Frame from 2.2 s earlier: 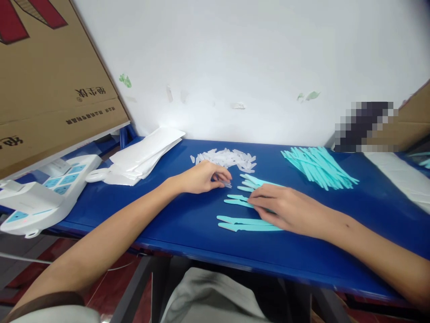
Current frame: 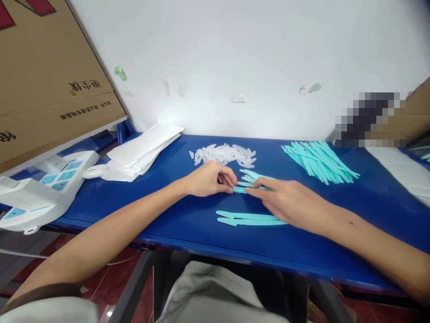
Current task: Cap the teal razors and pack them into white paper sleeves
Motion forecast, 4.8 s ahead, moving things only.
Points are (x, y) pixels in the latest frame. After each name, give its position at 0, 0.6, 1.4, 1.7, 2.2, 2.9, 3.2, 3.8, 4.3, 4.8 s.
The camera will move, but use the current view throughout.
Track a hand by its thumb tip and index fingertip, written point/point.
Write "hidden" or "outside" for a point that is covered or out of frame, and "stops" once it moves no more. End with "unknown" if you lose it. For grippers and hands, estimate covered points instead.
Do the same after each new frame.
left hand: (234, 193)/(236, 188) (241, 196)/(243, 190) (222, 172)/(223, 171) (225, 175)/(226, 177) (209, 164)/(213, 163) (216, 169)/(218, 171) (219, 171)/(221, 174) (221, 172)/(224, 174) (219, 173)/(224, 180) (227, 185)/(235, 182)
right hand: (265, 197)/(247, 194) (260, 193)/(253, 193) (257, 207)/(257, 208) (256, 222)/(252, 215) (254, 219)/(243, 218) (251, 210)/(241, 214) (252, 214)/(239, 217) (255, 221)/(250, 226) (255, 212)/(246, 216) (258, 212)/(251, 219)

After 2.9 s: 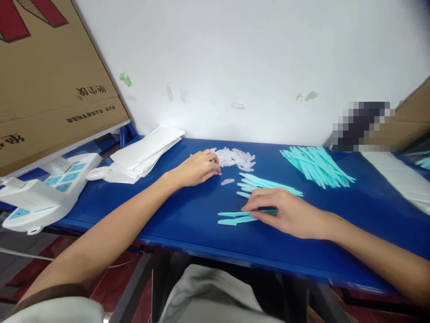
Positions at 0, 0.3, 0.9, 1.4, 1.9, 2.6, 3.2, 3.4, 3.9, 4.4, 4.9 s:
teal razor pair: (249, 216) (248, 217) (247, 225) (245, 217) (249, 219) (256, 196) (260, 194) (260, 194) (258, 193) (253, 190) (252, 189)
clear razor cap: (228, 181) (228, 181) (228, 181) (228, 181) (232, 186) (227, 191) (230, 192) stops
left hand: (216, 172)/(218, 175) (219, 174)/(221, 177) (221, 175)/(225, 178) (219, 176)/(225, 183) (227, 187)/(235, 185) (227, 195)/(228, 195) (227, 192)/(229, 193) (229, 192)/(228, 192) (224, 188)/(224, 192) stops
right hand: (250, 213)/(241, 217) (252, 217)/(239, 219) (254, 223)/(250, 228) (254, 215)/(246, 218) (257, 215)/(251, 221) (262, 198)/(248, 195) (270, 192)/(256, 192) (269, 192)/(255, 192) (266, 190)/(254, 191) (265, 189)/(252, 189) (265, 192)/(250, 190)

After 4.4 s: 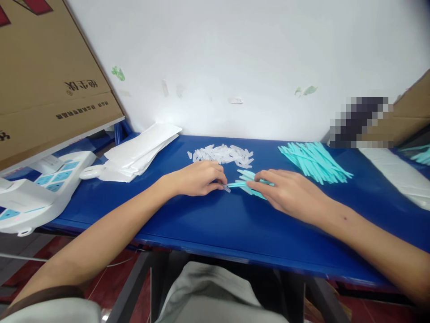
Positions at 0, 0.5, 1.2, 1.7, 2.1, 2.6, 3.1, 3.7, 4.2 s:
bunch of capped teal razors: (251, 178) (251, 178) (251, 178) (251, 178) (251, 178) (251, 178) (259, 186) (260, 185) (260, 190)
left hand: (223, 188)/(226, 190) (223, 187)/(225, 190) (225, 182)/(223, 185) (229, 180)/(223, 182) (231, 174)/(224, 177) (240, 182)/(229, 183) (223, 169)/(207, 177) (198, 145)/(196, 152) (166, 149)/(148, 132)
right hand: (263, 185)/(250, 186) (263, 189)/(248, 187) (264, 187)/(248, 186) (262, 186)/(246, 185) (255, 186)/(245, 181) (256, 187)/(246, 184) (264, 182)/(258, 179) (262, 199)/(263, 181) (273, 197)/(250, 181)

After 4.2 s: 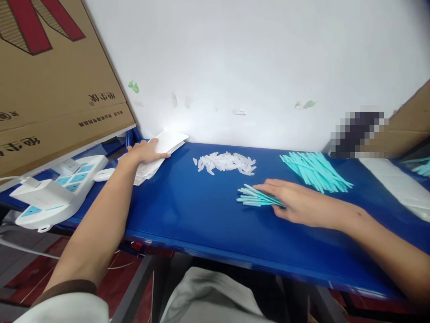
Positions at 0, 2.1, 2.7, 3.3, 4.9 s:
bunch of capped teal razors: (262, 196) hidden (292, 159) (271, 175) (305, 162)
white paper sleeve: (156, 153) (221, 156) (234, 180) (275, 211) (271, 214)
left hand: (173, 155)/(157, 139) (211, 145)/(235, 156) (236, 195)/(249, 173) (244, 202)/(241, 199) (255, 239)/(276, 194)

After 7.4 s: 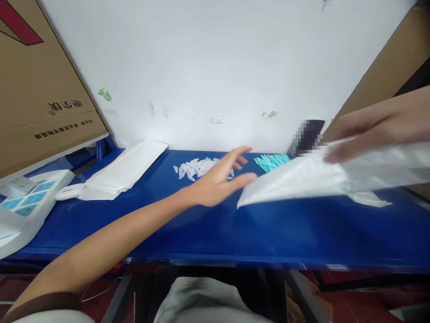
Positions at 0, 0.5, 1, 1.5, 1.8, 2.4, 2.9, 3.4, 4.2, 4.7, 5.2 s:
bunch of uncapped teal razors: hidden hidden hidden hidden hidden (268, 164) (235, 190) (220, 204) (219, 207) stops
left hand: (255, 179)/(251, 154) (154, 140)/(154, 147) (158, 160)/(145, 152) (168, 151)/(161, 163) (193, 173)/(193, 175) (192, 177)/(192, 180) (193, 176)/(195, 178) (200, 185)/(203, 187) (212, 211)/(221, 200) (211, 226)/(224, 200) (208, 206)/(222, 200)

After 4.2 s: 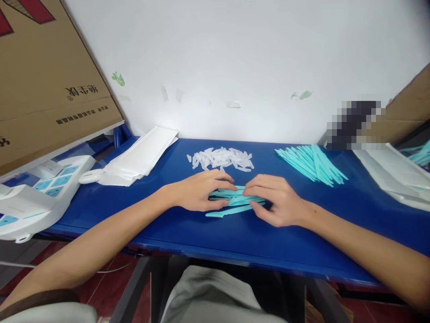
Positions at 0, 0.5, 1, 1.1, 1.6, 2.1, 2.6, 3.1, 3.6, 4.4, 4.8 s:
left hand: (228, 204)/(238, 193) (227, 221)/(242, 193) (223, 199)/(239, 193) (223, 198)/(239, 192) (223, 193)/(237, 189) (221, 188)/(231, 187) (222, 196)/(230, 187) (222, 190)/(229, 188) (218, 190)/(208, 191) (222, 193)/(206, 188) (227, 195)/(212, 186)
right hand: (253, 204)/(242, 201) (259, 230)/(237, 214) (244, 216)/(233, 217) (242, 217)/(232, 217) (239, 217)/(228, 210) (241, 216)/(230, 213) (247, 207)/(235, 208) (247, 203)/(235, 203) (248, 209)/(242, 211) (242, 209)/(236, 204) (241, 210)/(233, 205)

